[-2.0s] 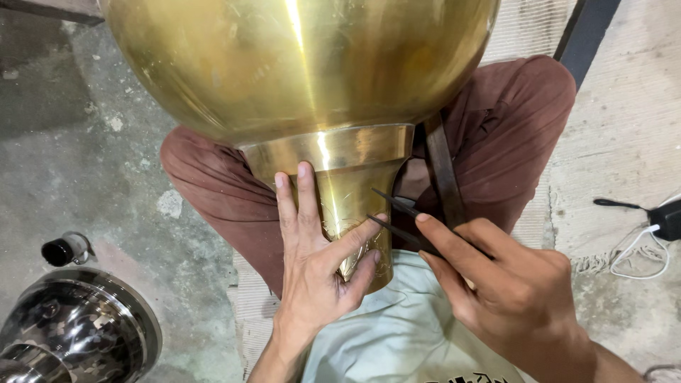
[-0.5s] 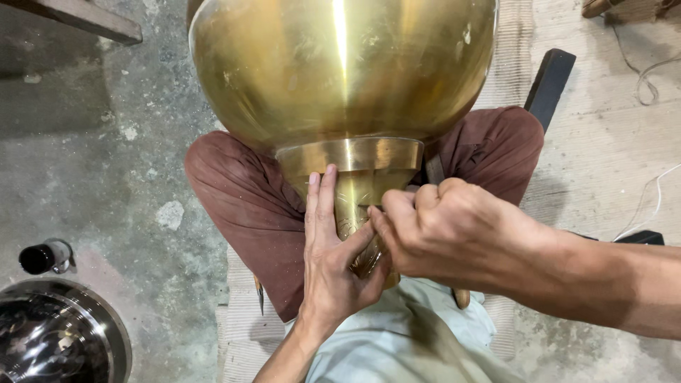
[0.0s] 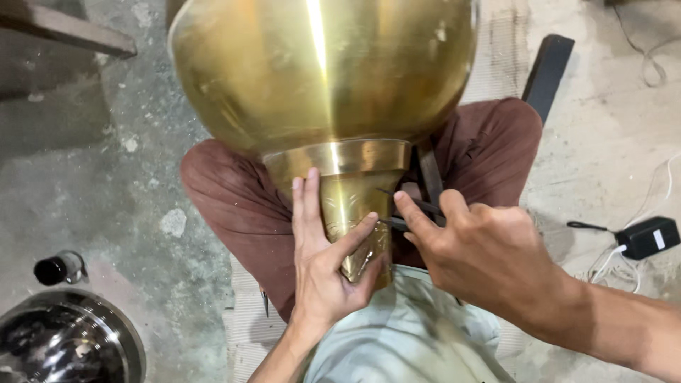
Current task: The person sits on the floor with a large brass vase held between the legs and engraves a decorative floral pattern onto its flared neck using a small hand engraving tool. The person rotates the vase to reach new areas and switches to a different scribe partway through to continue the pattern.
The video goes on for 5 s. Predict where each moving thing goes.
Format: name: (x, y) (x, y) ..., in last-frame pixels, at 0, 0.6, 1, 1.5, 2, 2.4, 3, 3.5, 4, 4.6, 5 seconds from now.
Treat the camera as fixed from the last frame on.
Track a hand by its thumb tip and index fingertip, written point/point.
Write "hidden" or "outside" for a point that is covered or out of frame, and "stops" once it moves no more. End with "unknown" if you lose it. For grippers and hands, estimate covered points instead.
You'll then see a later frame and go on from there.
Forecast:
large brass vase: (328, 80) (329, 82) (330, 78) (332, 78) (338, 70) (332, 58) (332, 61) (338, 63) (338, 63) (338, 83) (343, 82)
black metal divider scribe: (415, 215) (427, 227) (427, 235) (432, 236) (522, 89) (519, 48) outside (496, 177) (465, 220) (444, 229) (450, 223)
left hand: (381, 259)/(376, 218) (377, 256)/(377, 220) (377, 257)/(380, 219) (378, 256)/(381, 220) (210, 109)/(176, 71) outside outside (193, 124)/(186, 105) (295, 269)/(266, 206) (386, 277)/(390, 235) (354, 292)/(325, 231)
right hand: (420, 240)/(402, 193) (412, 249)/(408, 204) (409, 255)/(411, 211) (411, 249)/(412, 209) (494, 63)/(491, 90) outside outside/(485, 13) (486, 188)/(479, 170) (451, 234)/(467, 193) (434, 253)/(443, 209) (438, 245)/(446, 203)

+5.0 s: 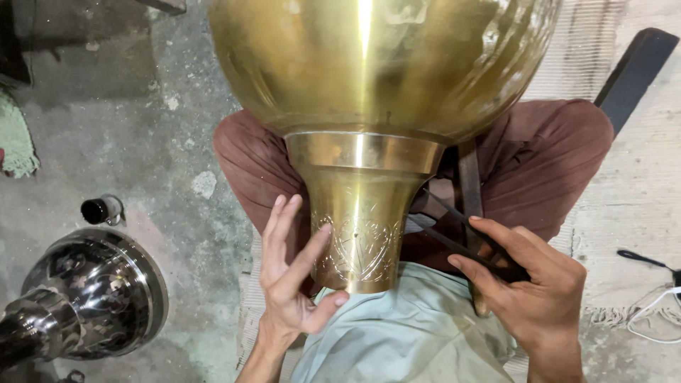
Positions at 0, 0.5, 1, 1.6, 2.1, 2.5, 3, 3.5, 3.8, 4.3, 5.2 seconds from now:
black metal divider scribe: (471, 239) (459, 243) (454, 242) stops
left hand: (356, 293)/(335, 227) (382, 289)/(371, 250) (400, 279)/(406, 231) stops
right hand: (454, 260)/(472, 217) (445, 265)/(464, 221) (442, 263)/(458, 220) (444, 262)/(456, 221) (443, 262)/(455, 223) (444, 262)/(454, 222) (444, 262)/(454, 225) stops

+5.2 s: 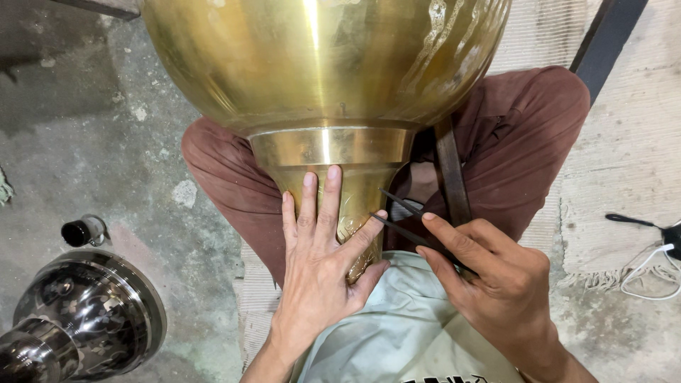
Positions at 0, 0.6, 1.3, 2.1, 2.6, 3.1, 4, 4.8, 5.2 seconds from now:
large brass vase: (327, 63) (327, 64) (327, 64) (327, 63) (326, 62) (325, 66) (328, 63) (328, 49) (327, 47)
black metal divider scribe: (428, 232) (428, 233) (428, 233) (428, 232) (428, 232) (428, 233) (425, 223) (376, 205) (403, 195)
left hand: (386, 270)/(382, 219) (386, 268)/(382, 217) (387, 269)/(383, 219) (387, 268)/(383, 218) (387, 268)/(383, 216) (385, 268)/(383, 217) (369, 254)/(360, 216) (338, 246)/(317, 203) (343, 246)/(325, 202)
right hand: (422, 252)/(429, 214) (424, 251)/(429, 213) (424, 253)/(429, 215) (422, 252)/(428, 216) (424, 252)/(431, 215) (423, 252)/(428, 216) (445, 241)/(406, 212) (410, 217)/(360, 192) (445, 227)/(387, 189)

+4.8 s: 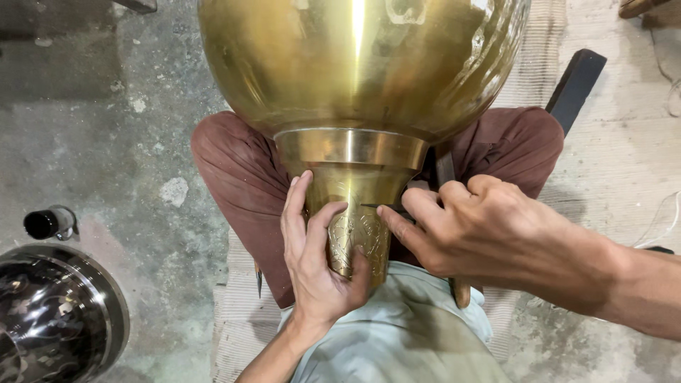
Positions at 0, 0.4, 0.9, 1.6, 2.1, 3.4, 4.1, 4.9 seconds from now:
large brass vase: (360, 68) (358, 66) (356, 65) (353, 68) (348, 70) (348, 67) (365, 57) (363, 40)
black metal divider scribe: (396, 210) (415, 204) (394, 212) (417, 218) (433, 223) (420, 241) (514, 148) (554, 51)
left hand: (356, 247)/(341, 205) (359, 248)/(349, 204) (369, 250)/(371, 211) (377, 257)/(385, 211) (375, 257)/(386, 215) (373, 259)/(384, 221) (296, 164)/(245, 101) outside
right hand: (426, 222)/(381, 197) (452, 234)/(402, 197) (425, 225)/(377, 198) (425, 229)/(399, 200) (415, 244)/(407, 200) (406, 251)/(410, 217) (484, 133)/(481, 141) outside

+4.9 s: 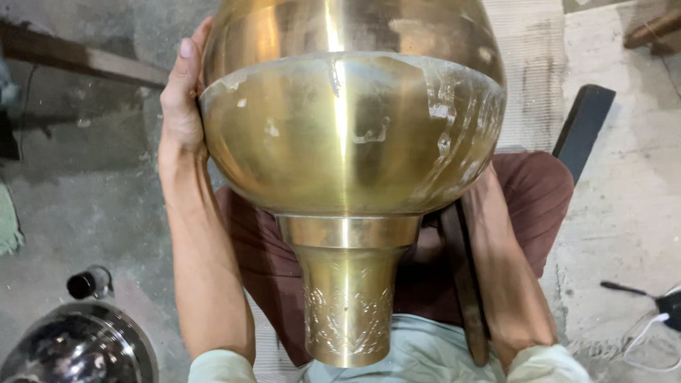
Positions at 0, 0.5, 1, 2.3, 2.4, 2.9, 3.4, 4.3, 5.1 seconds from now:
large brass vase: (349, 133) (351, 131) (351, 131) (356, 149) stops
black metal divider scribe: (543, 122) (566, 48) hidden (494, 297) (476, 297) (449, 306) (449, 308) stops
left hand: (187, 22)/outside (198, 75)/(232, 85) (161, 54)/(183, 15) (345, 293)/(338, 279) (385, 326)/(383, 305) (399, 335)/(400, 296) stops
right hand: (451, 63)/(418, 69) (548, 39)/(524, 64) (488, 108)/(466, 124) (475, 314)/(491, 262) (463, 320)/(475, 272) (448, 326)/(444, 281) (449, 329)/(443, 287) stops

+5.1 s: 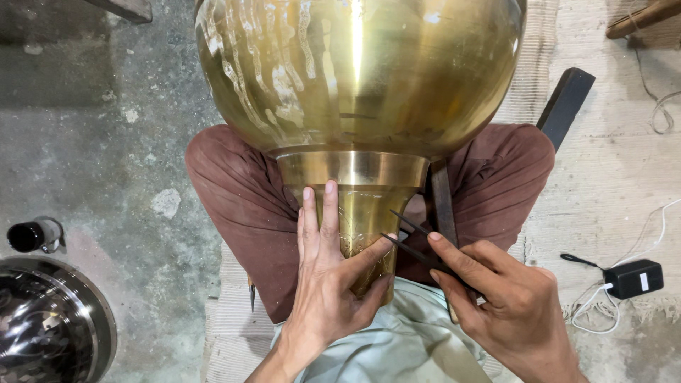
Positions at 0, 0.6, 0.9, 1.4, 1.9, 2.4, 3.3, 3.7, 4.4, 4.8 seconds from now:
large brass vase: (359, 86) (360, 88) (360, 88) (359, 89) (359, 90) (357, 91) (351, 102) (353, 105) stops

